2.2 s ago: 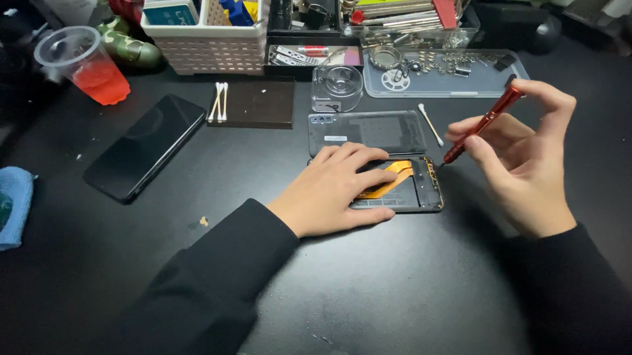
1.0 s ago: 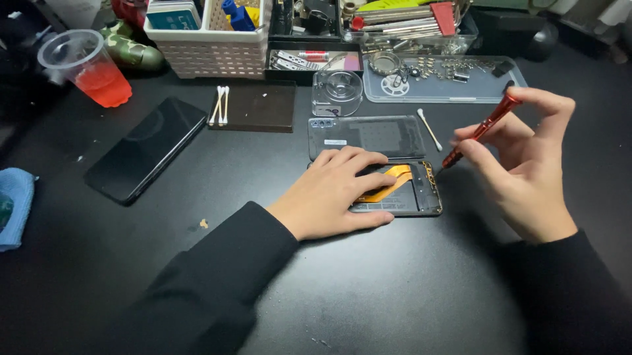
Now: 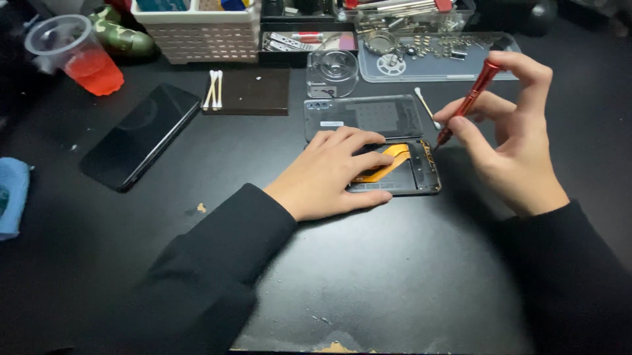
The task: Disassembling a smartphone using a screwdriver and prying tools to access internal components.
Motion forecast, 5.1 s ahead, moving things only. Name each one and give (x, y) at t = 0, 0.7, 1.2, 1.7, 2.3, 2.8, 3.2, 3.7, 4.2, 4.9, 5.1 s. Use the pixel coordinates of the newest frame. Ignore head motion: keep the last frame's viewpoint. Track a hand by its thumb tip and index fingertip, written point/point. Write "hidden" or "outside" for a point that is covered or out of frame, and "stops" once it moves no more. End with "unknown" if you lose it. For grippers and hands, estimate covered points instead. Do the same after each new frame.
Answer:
red precision screwdriver: (468, 103) (475, 104) (476, 105) (475, 105) (477, 105) (502, 100) (458, 148) (442, 144) (439, 143) (467, 131) (511, 108)
right hand: (452, 118)/(489, 65) (451, 113)/(505, 65) (456, 113)/(507, 68) (458, 116)/(505, 66) (450, 116)/(505, 68) (463, 118)/(467, 109) (427, 155)/(431, 154) (428, 151)/(446, 160) (428, 154)/(450, 156) (444, 133)/(462, 154) (487, 109)/(476, 118)

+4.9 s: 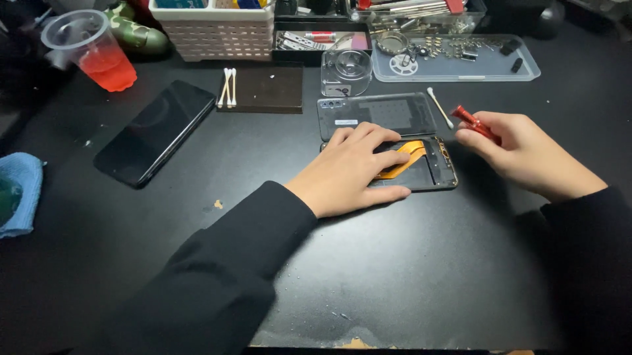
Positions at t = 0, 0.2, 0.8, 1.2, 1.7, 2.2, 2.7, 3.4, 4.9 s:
red precision screwdriver: (483, 130) (526, 108) (536, 115) (501, 114) (382, 44) (518, 82) (507, 111) (499, 117) (502, 116)
right hand: (459, 133)/(477, 153) (502, 110)/(490, 119) (495, 126)/(512, 132) (491, 116)/(497, 118) (361, 53)/(367, 58) (537, 50)/(526, 55) (512, 95)/(549, 75) (505, 98)/(546, 79) (480, 119)/(541, 78)

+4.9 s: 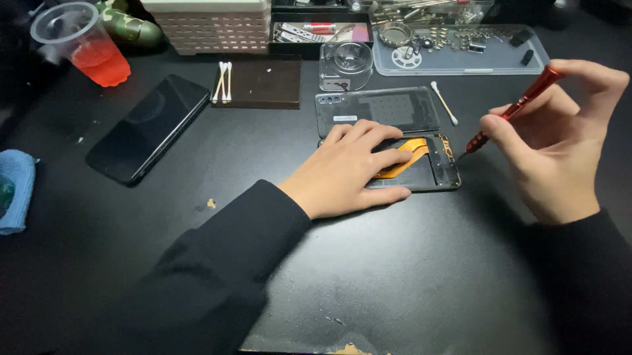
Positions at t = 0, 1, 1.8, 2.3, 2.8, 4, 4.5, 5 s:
red precision screwdriver: (508, 112) (509, 112) (508, 109) (511, 112) (509, 112) (487, 161) (465, 162) (522, 109)
right hand: (483, 116)/(551, 72) (478, 125)/(550, 72) (499, 115)/(544, 69) (491, 118)/(559, 70) (477, 123)/(551, 75) (454, 164)/(456, 164) (467, 167)/(462, 160) (522, 94)/(587, 44)

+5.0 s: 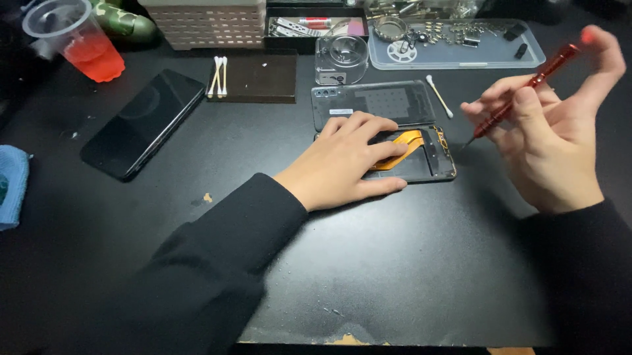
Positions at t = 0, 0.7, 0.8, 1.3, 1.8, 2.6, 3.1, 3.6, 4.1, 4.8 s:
red precision screwdriver: (515, 101) (507, 102) (508, 101) (501, 97) (504, 101) (518, 98) (468, 141) (458, 132) (368, 25) (520, 59)
right hand: (515, 85)/(578, 34) (497, 91)/(546, 67) (497, 93)/(545, 69) (491, 104)/(535, 58) (474, 115)/(540, 65) (512, 97)/(570, 53) (441, 157)/(456, 154) (454, 141)/(460, 145) (348, 29)/(365, 44) (541, 22)/outside

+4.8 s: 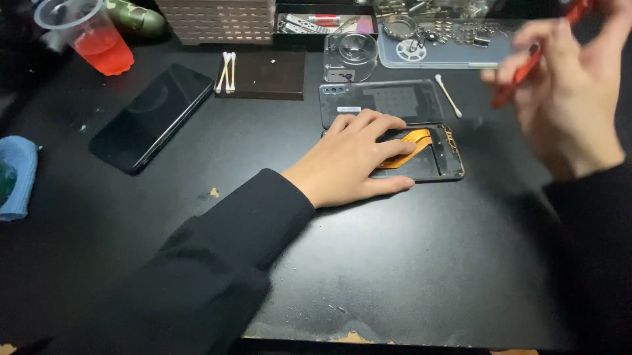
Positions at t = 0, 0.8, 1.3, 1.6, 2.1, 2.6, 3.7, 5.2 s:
red precision screwdriver: (533, 59) (515, 114) (519, 120) (513, 129) (523, 123) stops
right hand: (556, 21)/outside (526, 83)/(558, 76) (500, 111)/(574, 87) (486, 129)/(556, 94) (503, 129)/(567, 85) (515, 127)/(567, 76) (495, 138)/(575, 85) (506, 131)/(568, 79)

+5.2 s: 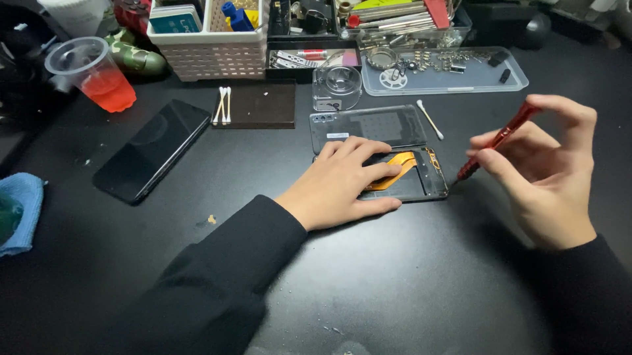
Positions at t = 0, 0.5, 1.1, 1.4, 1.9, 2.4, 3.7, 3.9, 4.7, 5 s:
red precision screwdriver: (495, 142) (494, 142) (495, 141) (494, 144) (496, 144) (554, 142) (439, 91) (379, 59) (484, 114) (473, 115)
right hand: (480, 153)/(528, 106) (487, 151)/(523, 106) (488, 149)/(526, 107) (483, 154)/(525, 109) (478, 152)/(534, 107) (527, 132)/(538, 107) (424, 93)/(429, 107) (362, 68)/(381, 78) (496, 79)/(525, 49) (483, 86)/(514, 79)

